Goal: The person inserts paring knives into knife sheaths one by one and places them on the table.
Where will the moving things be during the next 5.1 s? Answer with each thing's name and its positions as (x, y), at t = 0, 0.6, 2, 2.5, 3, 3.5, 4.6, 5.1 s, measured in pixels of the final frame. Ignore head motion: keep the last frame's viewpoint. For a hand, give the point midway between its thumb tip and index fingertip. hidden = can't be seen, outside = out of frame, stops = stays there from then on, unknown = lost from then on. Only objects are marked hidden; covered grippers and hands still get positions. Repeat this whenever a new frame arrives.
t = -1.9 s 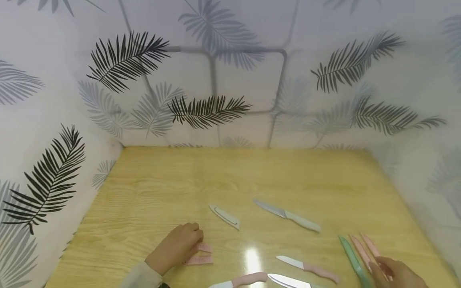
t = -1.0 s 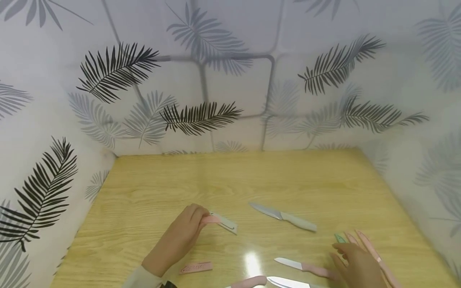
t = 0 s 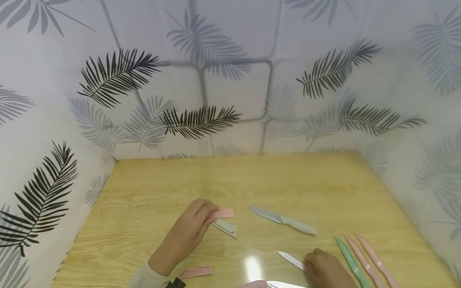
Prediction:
pink knife sheath: (220, 214) (222, 215) (228, 223) (234, 226) (238, 227) (246, 225) hidden hidden
pink paring knife with white blade: (307, 268) (305, 261) (269, 228) (261, 228) (258, 229) (266, 230) hidden hidden
left hand: (220, 209) (223, 209) (229, 215) (235, 217) (238, 219) (240, 217) (223, 219) (222, 219)
right hand: (299, 259) (298, 254) (269, 223) (263, 223) (261, 224) (269, 224) unknown

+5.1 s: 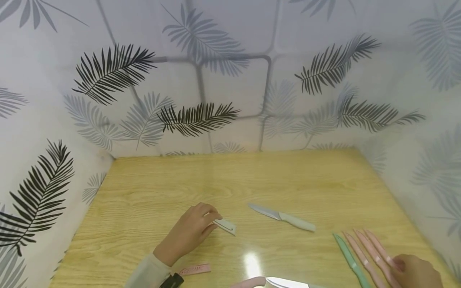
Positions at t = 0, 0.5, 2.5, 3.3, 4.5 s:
pale green paring knife with steel blade: (308, 286) (308, 286) hidden (282, 243) (267, 239)

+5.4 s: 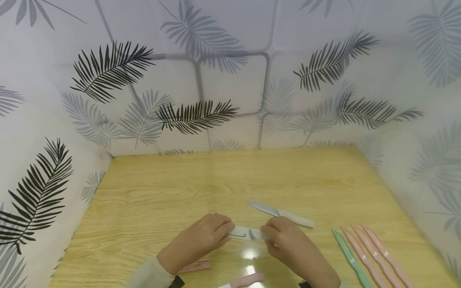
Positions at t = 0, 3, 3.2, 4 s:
pale green knife sheath: (235, 231) (385, 240) stops
pale green paring knife with steel blade: (257, 234) (406, 261) stops
pink knife sheath: (194, 266) (198, 256) (202, 239) (216, 223)
left hand: (233, 224) (203, 246) (208, 232) (219, 217)

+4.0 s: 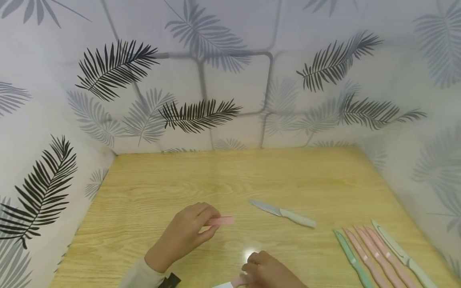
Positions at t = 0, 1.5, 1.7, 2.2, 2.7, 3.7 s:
pink knife sheath: (219, 221) (218, 219) (217, 219) (219, 220) (223, 223) (235, 226)
pink paring knife with white blade: (236, 282) (261, 246) (267, 234) (267, 228) (260, 229) (253, 229)
left hand: (221, 215) (219, 215) (219, 215) (222, 214) (226, 217) (236, 220)
right hand: (237, 272) (267, 243) (273, 233) (273, 227) (269, 228) (263, 229)

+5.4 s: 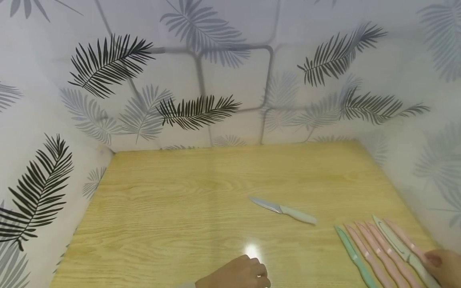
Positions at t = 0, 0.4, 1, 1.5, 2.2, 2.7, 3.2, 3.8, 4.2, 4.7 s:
pale green knife sheath: hidden hidden hidden hidden (236, 223) (228, 218) (226, 213) stops
pale green paring knife with steel blade: (282, 209) (282, 209) (282, 209) (282, 209) (283, 210) (283, 212) (285, 217) (286, 228) (285, 228) (291, 226)
left hand: (264, 281) (267, 283) (276, 287) (273, 284) (232, 218) (226, 212) (224, 209) (222, 207) (221, 208) (221, 211)

